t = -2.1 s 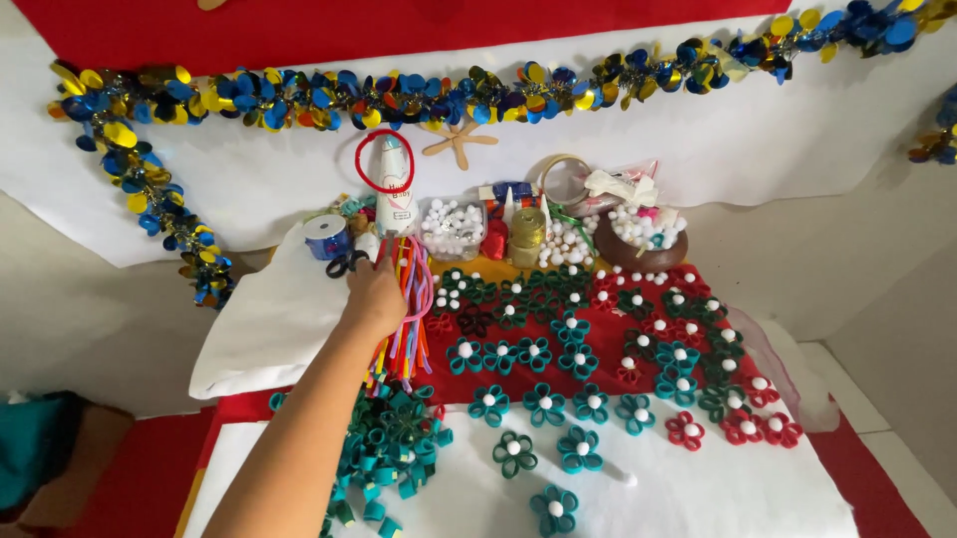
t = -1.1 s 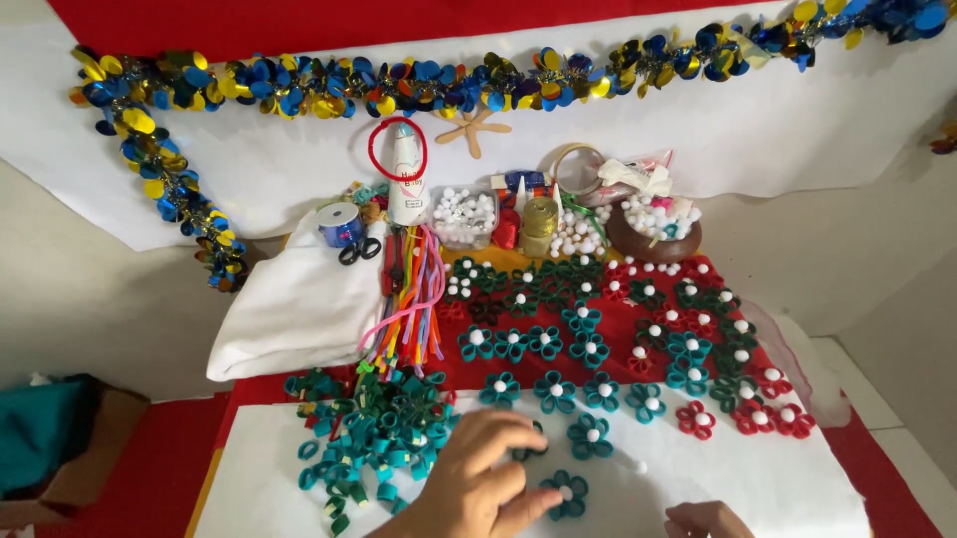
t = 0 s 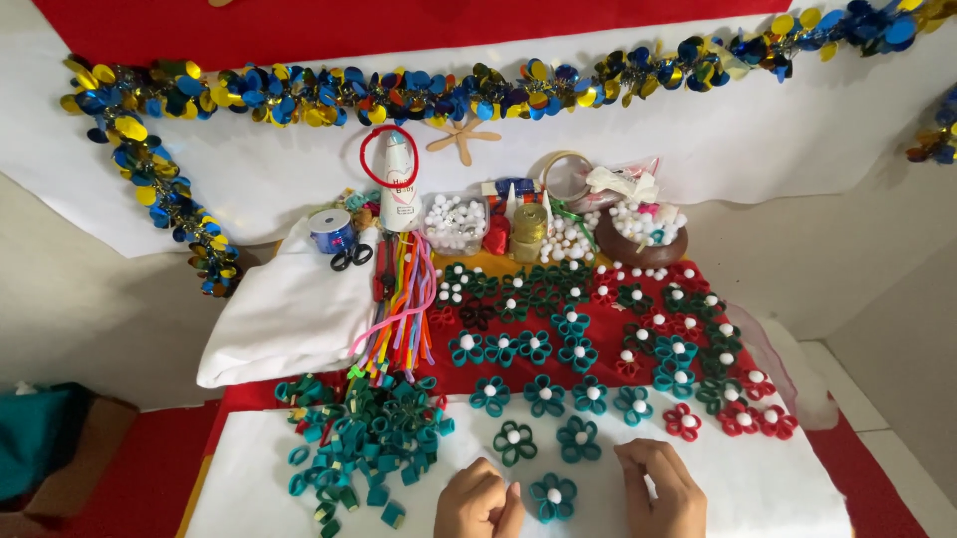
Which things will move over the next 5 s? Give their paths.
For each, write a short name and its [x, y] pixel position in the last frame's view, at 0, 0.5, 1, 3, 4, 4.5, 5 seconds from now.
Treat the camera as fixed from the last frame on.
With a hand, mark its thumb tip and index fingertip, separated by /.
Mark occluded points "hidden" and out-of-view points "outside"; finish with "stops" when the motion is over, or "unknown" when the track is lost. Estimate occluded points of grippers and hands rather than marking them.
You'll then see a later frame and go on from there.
left hand: [511, 496]/[494, 522] [528, 498]/[511, 499] [566, 524]/[530, 504] [528, 535]/outside [519, 502]/[507, 500] [525, 508]/[515, 506] [506, 502]/[509, 480]
right hand: [627, 467]/[621, 461] [626, 477]/[616, 466] [642, 496]/[621, 499] outside [532, 526]/[546, 462] [546, 531]/[551, 467] [530, 511]/[526, 471]

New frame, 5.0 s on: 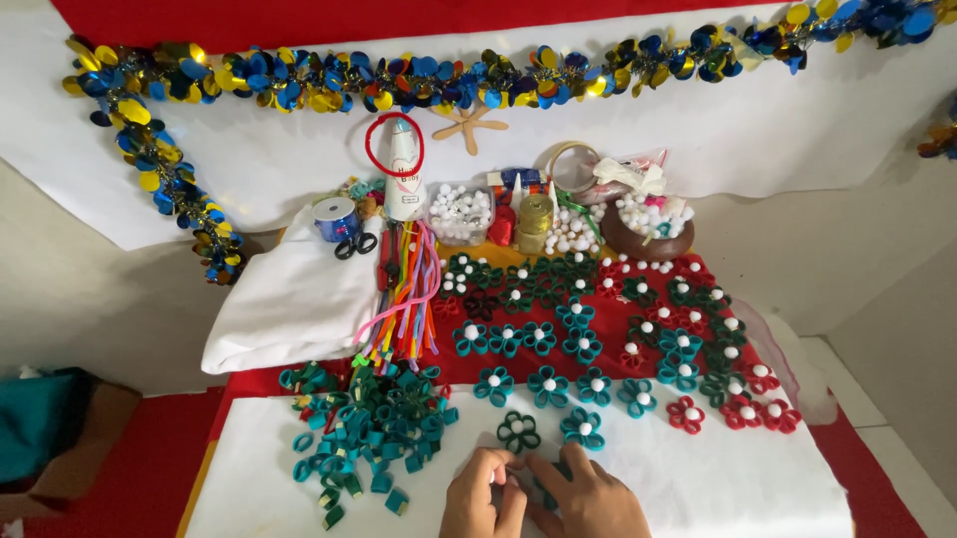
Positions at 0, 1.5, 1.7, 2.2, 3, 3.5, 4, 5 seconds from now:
teal felt flower with white pom-pom: [552, 487] [639, 444] stops
left hand: [509, 493]/[513, 471] [503, 492]/[512, 479] [504, 492]/[513, 479] [505, 491]/[517, 476] [506, 492]/[514, 479] [506, 491]/[514, 480] [506, 488]/[518, 473] [504, 497]/[508, 491]
right hand: [533, 502]/[529, 463] [618, 460]/[625, 417] [646, 474]/[671, 424] [644, 482]/[673, 442] [637, 471]/[661, 430] [642, 485]/[650, 437] [644, 485]/[659, 432] [619, 475]/[657, 457]

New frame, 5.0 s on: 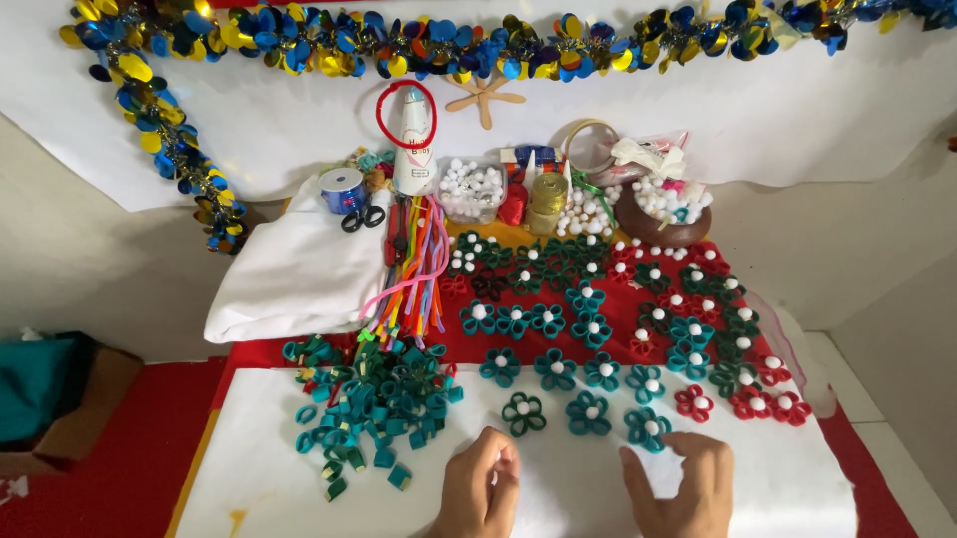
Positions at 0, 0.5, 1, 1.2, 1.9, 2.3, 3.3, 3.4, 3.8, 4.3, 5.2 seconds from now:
teal felt loop: hidden hidden hidden hidden hidden hidden [459, 454] [506, 483] [513, 484] [521, 486] [521, 486]
left hand: [508, 479]/[512, 473] [512, 475]/[520, 466] [538, 471]/[545, 454] [541, 465]/[552, 455] [454, 267]/[429, 192] [379, 405]/[364, 371] [453, 467]/[450, 463] [494, 491]/[499, 485] [526, 505]/[522, 498] [456, 457]/[450, 435] [378, 442]/[375, 432]
right hand: [623, 461]/[663, 444] [542, 489]/[553, 496] [549, 487]/[556, 489] [546, 481]/[559, 479] [544, 479]/[560, 486] [544, 482]/[557, 488] [546, 500]/[554, 497] [547, 500]/[555, 500] [555, 507]/[558, 504] [555, 505]/[557, 502] [563, 506]/[563, 502]

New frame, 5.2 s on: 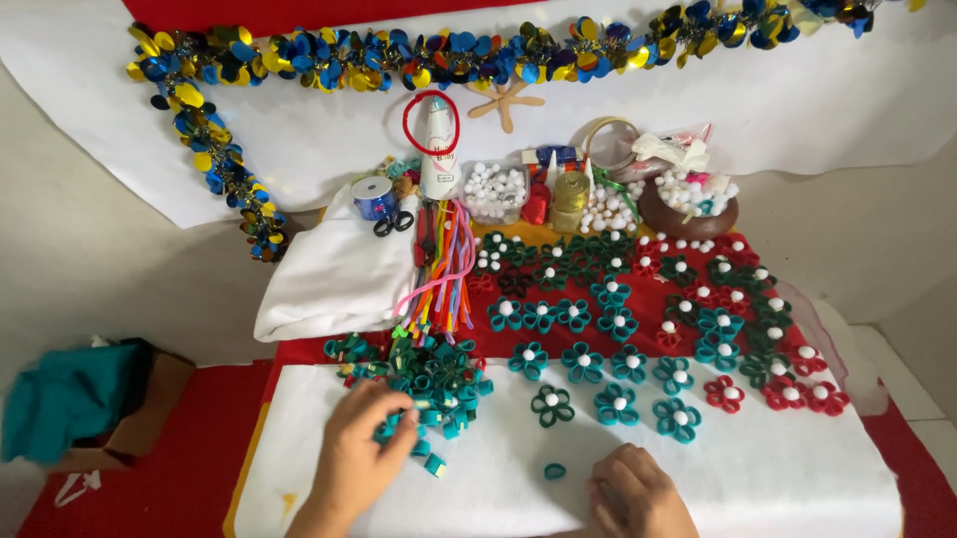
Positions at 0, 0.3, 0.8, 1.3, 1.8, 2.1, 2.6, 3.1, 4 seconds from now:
teal felt loop: [417, 405] [558, 511] [605, 506] [591, 465] [576, 463] [573, 462] [572, 460] [572, 458] hidden
left hand: [415, 423]/[412, 414] [540, 518]/[535, 509] [587, 507]/[593, 491] [557, 488]/[558, 473] [547, 483]/[559, 476] [550, 482]/[559, 474] [552, 483]/[560, 462] [555, 485]/[559, 460] [571, 499]/[576, 471]
right hand: [595, 489]/[595, 485] [597, 491]/[582, 480] [613, 516]/[605, 501] [606, 483]/[597, 473] [595, 486]/[580, 469] [593, 485]/[578, 468] [592, 480]/[578, 462] [593, 481]/[577, 465] [588, 501]/[572, 480]

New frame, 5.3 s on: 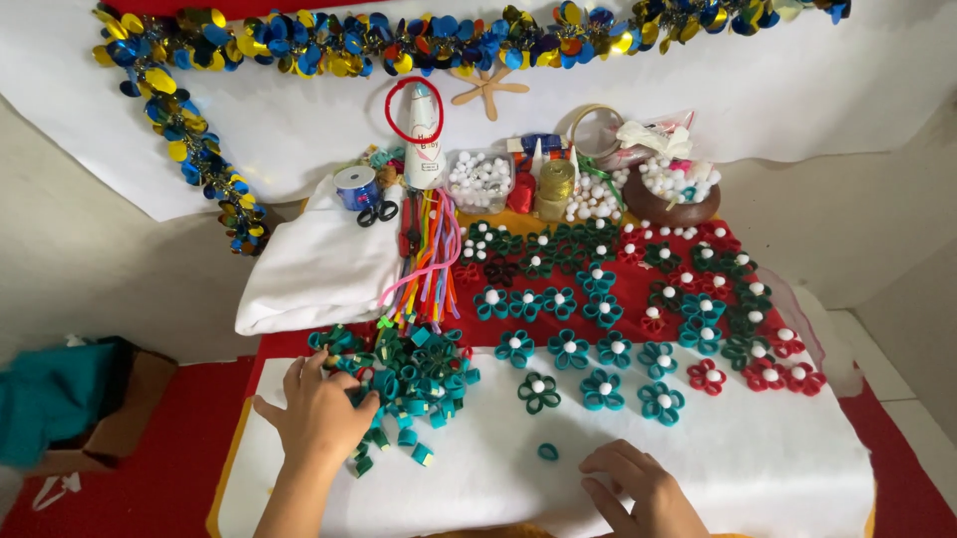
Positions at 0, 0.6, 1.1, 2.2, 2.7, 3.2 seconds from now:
teal felt loop: hidden hidden hidden [516, 451] [553, 454] [593, 457]
red felt loop: hidden [382, 355] [392, 357] hidden [547, 519] [401, 363]
left hand: [376, 399]/[356, 397] [364, 374]/[349, 360] [380, 380]/[371, 366] [509, 455]/[535, 448] [564, 513]/[567, 503] [442, 372]/[423, 348]
right hand: [591, 487]/[586, 479] [596, 477]/[593, 473] [597, 479]/[595, 475] [550, 520]/[541, 499] [565, 504]/[559, 488] [605, 477]/[602, 460]

